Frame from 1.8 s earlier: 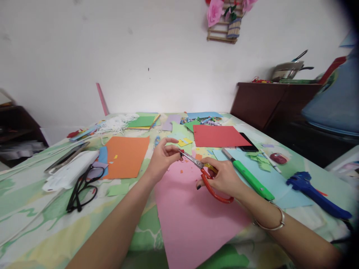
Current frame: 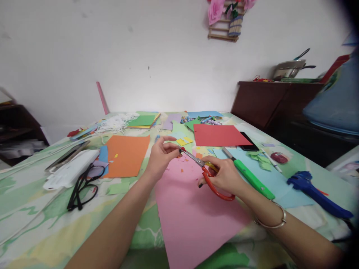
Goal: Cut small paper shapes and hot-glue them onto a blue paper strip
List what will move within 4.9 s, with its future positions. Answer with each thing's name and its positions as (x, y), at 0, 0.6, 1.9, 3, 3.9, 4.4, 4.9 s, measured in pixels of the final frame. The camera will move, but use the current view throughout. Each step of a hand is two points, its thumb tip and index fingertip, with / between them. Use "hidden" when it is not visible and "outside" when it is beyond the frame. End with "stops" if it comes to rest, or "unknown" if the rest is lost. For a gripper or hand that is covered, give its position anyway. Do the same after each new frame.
right hand: (197, 181)/(201, 167) (198, 184)/(199, 170) (202, 184)/(200, 170) (204, 185)/(198, 174) (204, 185)/(201, 177) (202, 180)/(196, 171) (200, 181)/(194, 170)

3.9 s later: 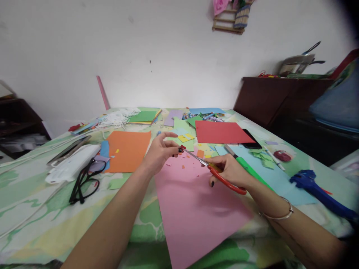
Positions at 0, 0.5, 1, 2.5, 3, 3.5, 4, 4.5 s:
scissors with red and yellow handles: (211, 167) (209, 166) (209, 166) (209, 167) (208, 166) (207, 165) (207, 164) (204, 174)
small red paper shape: (183, 148) (183, 145) (182, 144) (183, 146) (183, 146) (182, 147) (185, 149) (199, 160)
left hand: (181, 151)/(177, 137) (182, 149)/(179, 138) (182, 149)/(178, 138) (181, 149)/(178, 138) (181, 150)/(177, 138) (180, 151)/(176, 139) (185, 149)/(180, 139) (199, 161)/(196, 150)
right hand: (205, 182)/(203, 173) (204, 176)/(198, 168) (202, 178)/(196, 167) (203, 176)/(196, 165) (203, 177)/(196, 164) (206, 176)/(196, 164) (207, 168)/(202, 163) (207, 168)/(203, 172)

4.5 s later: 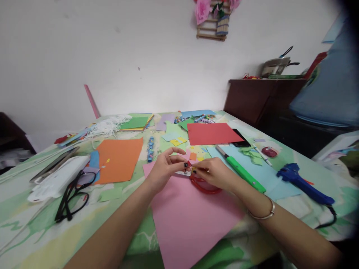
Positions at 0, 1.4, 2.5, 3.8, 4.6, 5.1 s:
left hand: (188, 165)/(185, 154) (188, 157)/(188, 157) (190, 162)/(194, 160) (191, 163)/(191, 162) (193, 166)/(189, 165) (188, 164)/(189, 163)
right hand: (197, 170)/(194, 175) (194, 159)/(196, 159) (195, 163)/(199, 160) (193, 165)/(195, 162) stops

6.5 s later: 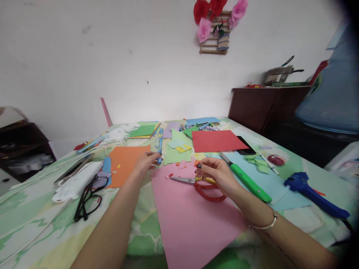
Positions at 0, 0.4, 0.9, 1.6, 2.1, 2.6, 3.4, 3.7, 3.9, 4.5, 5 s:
small red paper shape: (196, 164) (205, 158) (208, 156) (208, 154) (211, 154) (206, 159) (207, 156) (208, 156) (207, 156) (205, 158) (194, 170)
blue decorated paper strip: (160, 146) (198, 149) (204, 153) (204, 152) (207, 153) (198, 152) (203, 153) (204, 153) (204, 156) (199, 180) (202, 179)
left hand: (163, 155)/(161, 157) (197, 173)/(190, 165) (198, 177)/(195, 167) (198, 177)/(195, 170) (203, 178)/(200, 168) (200, 173)/(200, 167) (202, 177)/(203, 172) (203, 179)/(202, 174) (203, 178)/(202, 174) (197, 183)/(193, 185) (196, 173)/(195, 174)
right hand: (199, 166)/(198, 167) (207, 159)/(206, 157) (210, 157)/(210, 156) (211, 157)/(213, 156) (213, 156)/(217, 153) (210, 160)/(211, 157) (211, 158)/(210, 156) (212, 158)/(211, 157) (210, 158)/(211, 157) (208, 159)/(207, 159) (196, 171)/(195, 171)

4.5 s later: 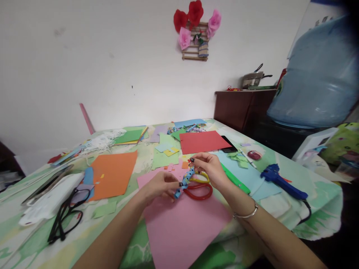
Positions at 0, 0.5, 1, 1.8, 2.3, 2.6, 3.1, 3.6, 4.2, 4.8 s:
small red paper shape: (190, 160) (180, 172) (183, 174) (194, 217) (196, 210) stops
blue hot glue gun: (279, 180) (279, 180) (279, 180) (277, 177) (253, 201) (244, 219) (242, 222) (240, 222) (243, 223) (240, 223)
left hand: (183, 185)/(180, 186) (182, 175)/(181, 176) (178, 177)/(184, 176) (191, 219)/(192, 221) (189, 214)/(195, 212) stops
right hand: (192, 161)/(192, 160) (182, 172)/(181, 173) (221, 164)/(218, 161) (280, 180)/(284, 178) (266, 215)/(247, 217) (254, 234)/(243, 245) (252, 240)/(236, 248) (251, 241)/(235, 249) stops

